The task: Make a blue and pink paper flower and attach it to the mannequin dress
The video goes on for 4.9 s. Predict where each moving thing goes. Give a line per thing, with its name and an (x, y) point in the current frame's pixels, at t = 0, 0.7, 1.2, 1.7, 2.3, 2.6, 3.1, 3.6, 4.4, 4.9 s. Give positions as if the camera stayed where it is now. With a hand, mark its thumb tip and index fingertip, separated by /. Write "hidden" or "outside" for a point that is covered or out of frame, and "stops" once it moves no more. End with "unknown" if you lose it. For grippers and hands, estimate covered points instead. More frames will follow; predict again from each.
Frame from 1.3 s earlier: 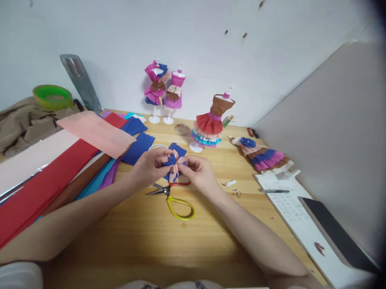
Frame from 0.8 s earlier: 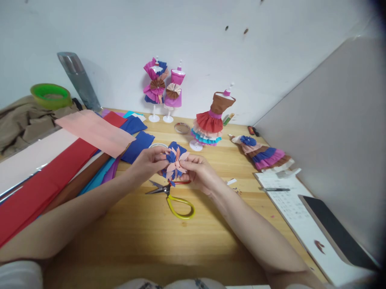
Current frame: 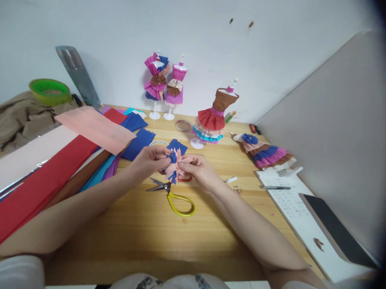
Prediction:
blue and pink paper flower: (174, 165) (191, 146) (192, 146) (188, 149) (177, 161) (179, 164) (177, 163) (175, 167) stops
left hand: (176, 163)/(174, 159) (170, 163)/(170, 157) (171, 171)/(169, 168) (174, 180)/(176, 176) (175, 156)/(175, 160) (169, 149)/(177, 162) (178, 167)/(176, 169) (180, 166)/(178, 167) (181, 170)/(177, 170) (176, 170)/(171, 173)
right hand: (174, 165)/(179, 168) (192, 149)/(194, 155) (193, 149)/(196, 155) (189, 150)/(192, 155) (181, 160)/(179, 162) (185, 162)/(182, 164) (190, 152)/(183, 158) (175, 166)/(182, 168) stops

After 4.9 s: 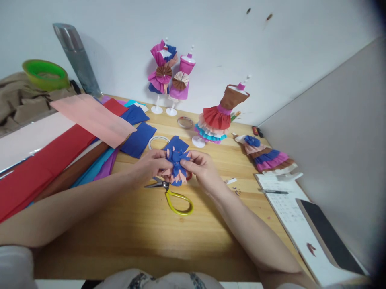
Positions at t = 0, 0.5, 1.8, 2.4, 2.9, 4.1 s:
blue and pink paper flower: (177, 164) (175, 165) (161, 150) (164, 150) (168, 156) (151, 176)
small blue paper scrap: (176, 183) (176, 183) (175, 181) (182, 157) hidden hidden
left hand: (177, 168)/(172, 171) (178, 166)/(176, 170) (164, 149)/(154, 155) (167, 149)/(154, 156) (172, 155)/(157, 165) (155, 174)/(143, 182)
right hand: (178, 162)/(183, 165) (177, 162)/(183, 166) (181, 181)/(171, 184) (186, 158)/(178, 160) (236, 169)/(239, 178) (235, 187)/(232, 189)

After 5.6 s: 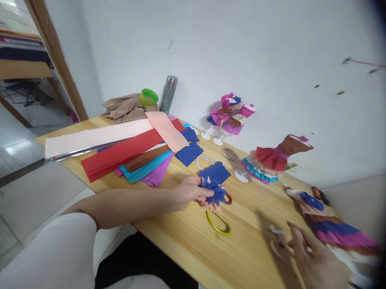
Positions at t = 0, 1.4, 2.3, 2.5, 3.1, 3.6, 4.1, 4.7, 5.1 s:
blue and pink paper flower: (213, 193) (218, 199) (217, 196) (216, 195) (213, 191) (203, 169) (202, 164) (207, 174) (211, 182)
scissors with red and yellow handles: (217, 215) (217, 215) (217, 215) (217, 215) (217, 215) (212, 201) (216, 201) (249, 212) (238, 214)
left hand: (219, 194)/(218, 198) (225, 201)/(216, 206) (220, 198)/(215, 201) (220, 198)/(212, 200) (216, 191)/(208, 195) (206, 168)/(199, 171) (207, 166)/(199, 169) (211, 174)/(203, 178) (214, 183)/(208, 188)
right hand: (290, 230)/(281, 224) (222, 195)/(222, 202) (222, 194)/(223, 201) (222, 194)/(221, 200) (221, 193)/(220, 197) (218, 203)/(207, 193) (220, 199)/(213, 194) (243, 202)/(228, 189) (226, 201)/(217, 195)

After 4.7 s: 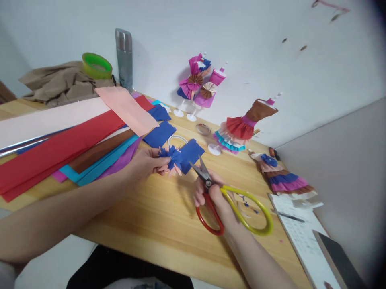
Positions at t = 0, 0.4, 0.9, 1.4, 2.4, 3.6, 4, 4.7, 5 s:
blue and pink paper flower: (172, 160) (177, 168) (177, 169) (176, 170) (181, 169) (180, 171) (182, 169) (181, 167) (179, 167)
scissors with red and yellow handles: (215, 193) (205, 198) (204, 197) (204, 197) (203, 194) (200, 205) (203, 196) stops
left hand: (176, 159)/(168, 165) (180, 169)/(174, 176) (181, 171)/(176, 176) (181, 173)/(176, 174) (173, 171)/(180, 177) (174, 174)/(181, 174) (175, 173)/(181, 178) (173, 172)/(180, 178) (172, 171)/(180, 173)
right hand: (210, 185)/(196, 171) (193, 187)/(184, 181) (192, 186)/(183, 181) (193, 187)/(184, 183) (194, 183)/(188, 191) (187, 192)/(180, 182) (192, 183)/(185, 190) (190, 183)/(182, 184) (189, 181)/(182, 183)

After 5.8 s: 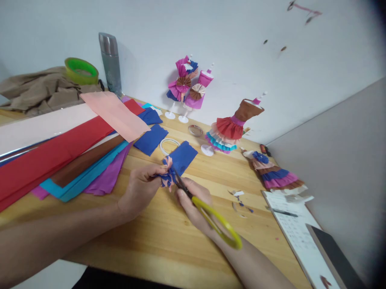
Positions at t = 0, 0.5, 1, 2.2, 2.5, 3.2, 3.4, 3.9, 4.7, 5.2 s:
blue and pink paper flower: (168, 173) (166, 173) (162, 167) (161, 172) (162, 176) (169, 181) (170, 182) (170, 177) (171, 182) (172, 184)
scissors with red and yellow handles: (193, 201) (191, 183) (193, 188) (176, 211) stops
left hand: (163, 177)/(168, 179) (172, 175)/(165, 179) (163, 165)/(158, 168) (164, 166)/(153, 175) (167, 170)/(158, 178) (171, 180)/(160, 187) (170, 180)/(166, 182) (169, 178)/(164, 188) (165, 181)/(167, 183) (163, 178)/(167, 185)
right hand: (177, 188)/(170, 186) (182, 175)/(183, 187) (181, 180)/(178, 185) (197, 174)/(207, 188) (247, 196)/(235, 195) (174, 180)/(171, 164) (176, 183)/(171, 168) (167, 179)/(170, 167) (177, 181)/(175, 186) (175, 186)/(175, 188)

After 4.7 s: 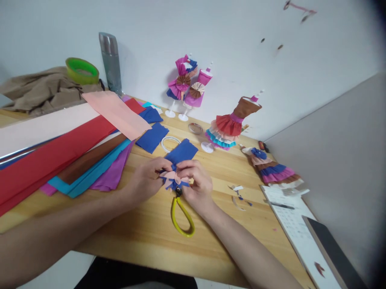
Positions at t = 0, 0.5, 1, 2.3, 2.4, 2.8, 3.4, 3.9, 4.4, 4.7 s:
blue and pink paper flower: (174, 177) (175, 179) (175, 177) (173, 180) (175, 180) (176, 182) (176, 184) (177, 185) (175, 183) (179, 187)
right hand: (179, 176)/(178, 181) (178, 181)/(179, 182) (191, 180)/(188, 181) (183, 180)/(180, 180) (181, 182)/(178, 179) (182, 176)/(181, 182) (179, 178)/(181, 182) (179, 175)/(181, 178) (179, 184)/(181, 182) (182, 176)/(184, 182)

